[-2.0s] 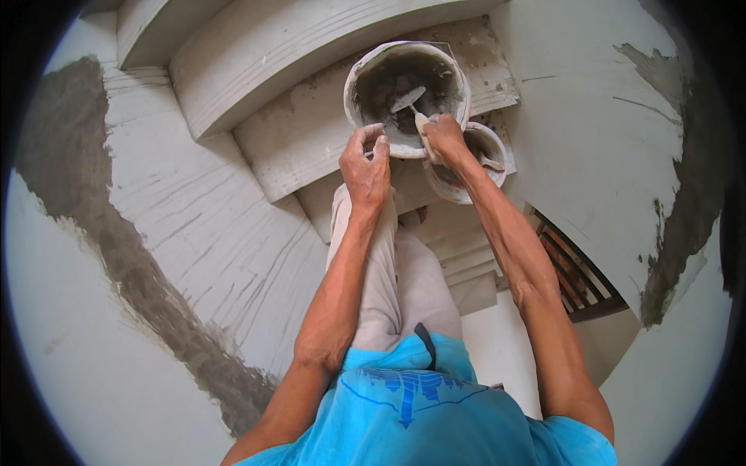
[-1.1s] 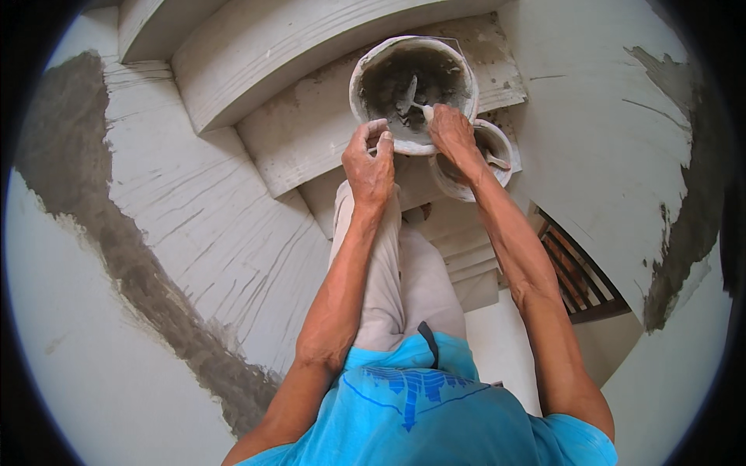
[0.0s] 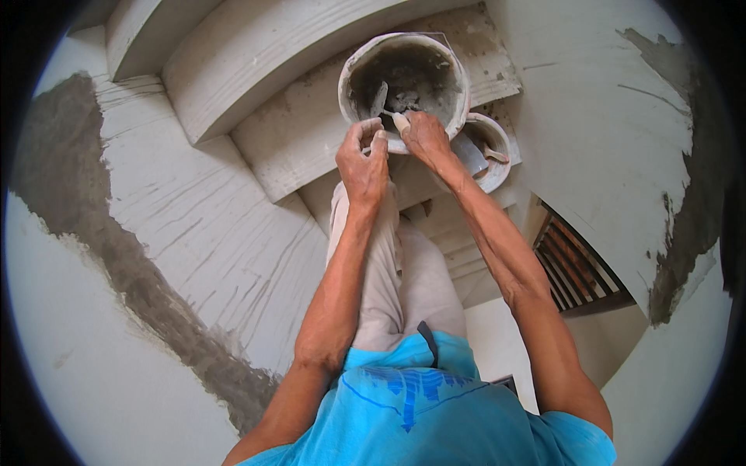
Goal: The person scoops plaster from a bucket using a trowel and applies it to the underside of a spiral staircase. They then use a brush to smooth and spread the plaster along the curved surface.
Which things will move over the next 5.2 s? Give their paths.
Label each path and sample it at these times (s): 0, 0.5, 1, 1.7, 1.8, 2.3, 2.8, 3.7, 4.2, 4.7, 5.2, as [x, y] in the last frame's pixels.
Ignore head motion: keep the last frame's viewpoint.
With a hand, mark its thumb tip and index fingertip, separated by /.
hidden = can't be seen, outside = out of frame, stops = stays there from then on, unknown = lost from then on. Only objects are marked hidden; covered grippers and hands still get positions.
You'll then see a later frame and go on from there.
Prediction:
metal trowel with wooden handle: [381, 104] [393, 105] [383, 104] [408, 113] [419, 117] [484, 173] [584, 242] [628, 279] [637, 291] [631, 314] [632, 273]
left hand: [382, 134]/[378, 123] [375, 139]/[371, 128] [376, 134]/[374, 125] [353, 135]/[350, 123] [350, 135]/[348, 122] [353, 124]/[353, 111] [337, 141]/[339, 126] [290, 174]/[290, 165] [292, 177]/[294, 170] [292, 183]/[292, 175] [301, 180]/[301, 171]
right hand: [409, 129]/[410, 125] [421, 124]/[423, 125] [413, 126]/[413, 123] [441, 163]/[430, 142] [446, 171]/[434, 147] [481, 223]/[488, 197] [554, 273]/[565, 259] [590, 311]/[598, 297] [613, 317]/[613, 298] [601, 341]/[603, 323] [601, 297]/[597, 291]

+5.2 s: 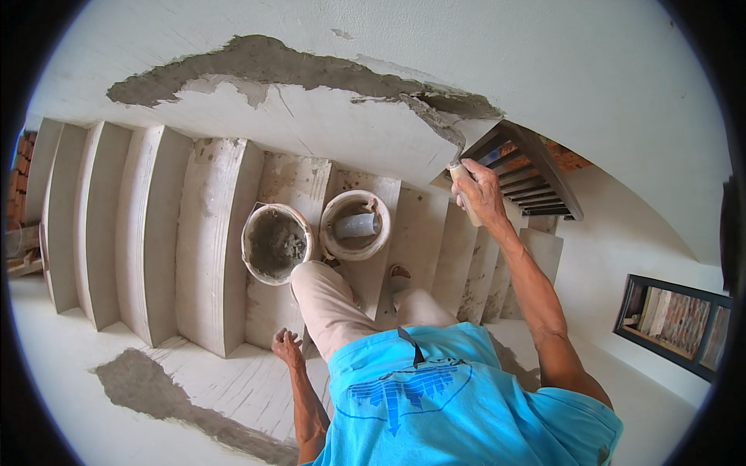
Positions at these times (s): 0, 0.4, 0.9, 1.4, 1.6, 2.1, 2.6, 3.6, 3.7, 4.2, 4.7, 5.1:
metal trowel with wooden handle: [450, 135] [466, 133] [494, 135] [513, 138] [520, 145] [501, 132] [496, 135] [483, 120] [486, 118] [499, 131] [506, 117] [489, 119]
left hand: [286, 332]/[285, 328] [285, 332]/[284, 329] [286, 335]/[285, 333] [286, 339]/[285, 337] [287, 340]/[286, 338] [283, 328]/[282, 325] [290, 335]/[289, 333] [293, 330]/[294, 328] [293, 330]/[294, 329] [295, 333]/[296, 330] stops
right hand: [459, 179]/[457, 181] [473, 179]/[469, 178] [500, 179]/[492, 172] [523, 183]/[511, 174] [529, 193]/[516, 183] [517, 176]/[504, 169] [519, 182]/[506, 172] [498, 157]/[490, 157] [507, 161]/[496, 159] [513, 179]/[503, 167] [522, 153]/[514, 137] [502, 167]/[494, 154]

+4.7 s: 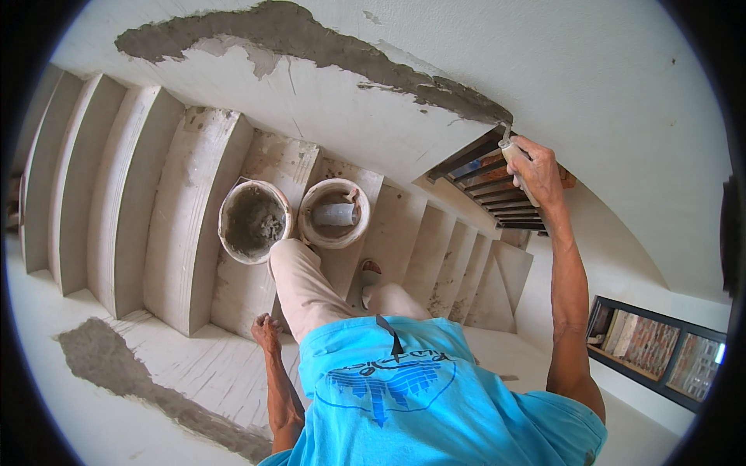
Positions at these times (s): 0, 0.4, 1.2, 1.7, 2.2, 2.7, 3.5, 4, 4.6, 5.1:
metal trowel with wooden handle: [504, 123] [487, 123] [484, 149] [478, 144] [463, 148] [475, 131] [467, 140] [475, 142] [489, 150] [502, 157]
right hand: [514, 158]/[508, 143] [494, 169]/[487, 156] [474, 198]/[467, 187] [472, 193]/[463, 183] [466, 200]/[458, 189] [488, 172]/[476, 165] [464, 188]/[455, 182] [474, 189]/[465, 180] [488, 196]/[478, 187] [501, 204]/[491, 194]

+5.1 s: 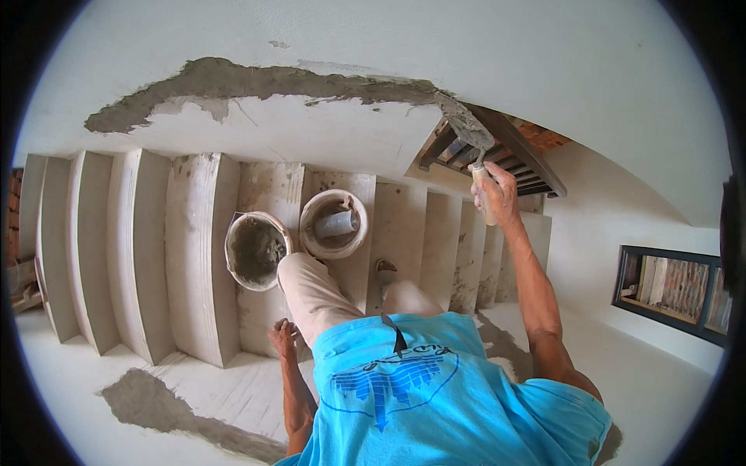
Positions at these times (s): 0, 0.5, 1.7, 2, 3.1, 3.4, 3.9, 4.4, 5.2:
metal trowel with wooden handle: [473, 132] [482, 138] [406, 123] [397, 112] [445, 129] [402, 113] [449, 125] [457, 128] [417, 124]
right hand: [483, 181]/[472, 172] [489, 186]/[479, 176] [428, 172]/[428, 172] [423, 158]/[422, 159] [467, 168]/[461, 168] [430, 160]/[425, 160] [465, 173]/[454, 164] [472, 175]/[465, 172] [439, 169]/[436, 168]

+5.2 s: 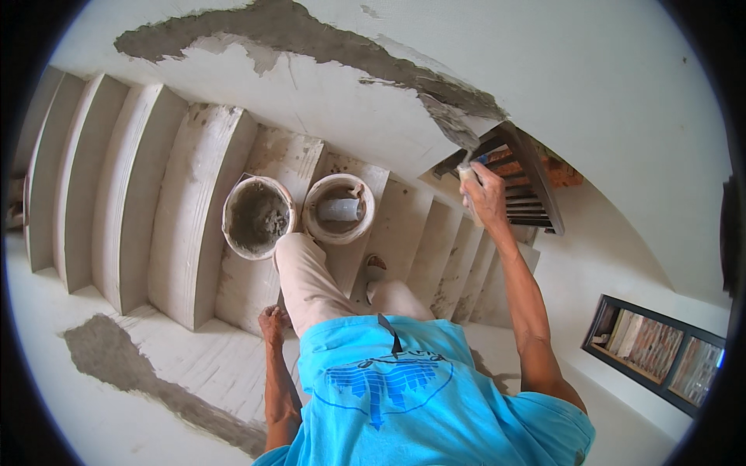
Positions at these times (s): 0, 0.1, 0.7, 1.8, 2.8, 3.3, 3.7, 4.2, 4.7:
metal trowel with wooden handle: [459, 132] [459, 128] [461, 128] [465, 127] [439, 109] [460, 122] [482, 135] [484, 133] [435, 101]
right hand: [469, 180]/[466, 178] [465, 170]/[464, 172] [467, 172]/[469, 169] [472, 170]/[477, 155] [447, 161]/[448, 168] [466, 176]/[459, 172] [486, 186]/[476, 175] [486, 180]/[478, 175] [438, 154]/[437, 153]

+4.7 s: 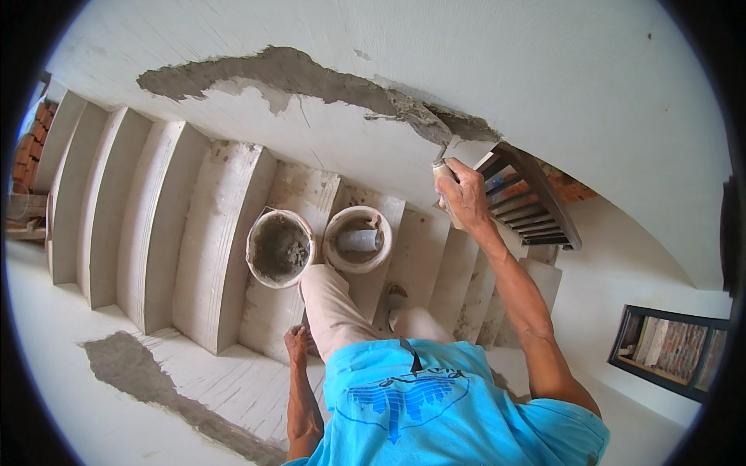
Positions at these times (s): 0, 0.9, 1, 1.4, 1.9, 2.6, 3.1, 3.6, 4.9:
metal trowel with wooden handle: [434, 130] [479, 142] [485, 151] [476, 147] [450, 132] [384, 212] [305, 233] [294, 231] [300, 256]
left hand: [303, 326]/[304, 325] [301, 334]/[302, 333] [298, 331]/[300, 330] [291, 319]/[291, 316] [283, 278]/[283, 272] [372, 283]/[376, 278] [308, 286]/[313, 280] [298, 300]/[289, 295] [304, 295]/[298, 296]
right hand: [441, 180]/[441, 179] [484, 190]/[474, 182] [491, 199]/[482, 190] [480, 194]/[475, 195] [462, 183]/[460, 186] [405, 263]/[402, 238] [344, 260]/[332, 241] [330, 244]/[322, 232] [294, 235]/[298, 233]

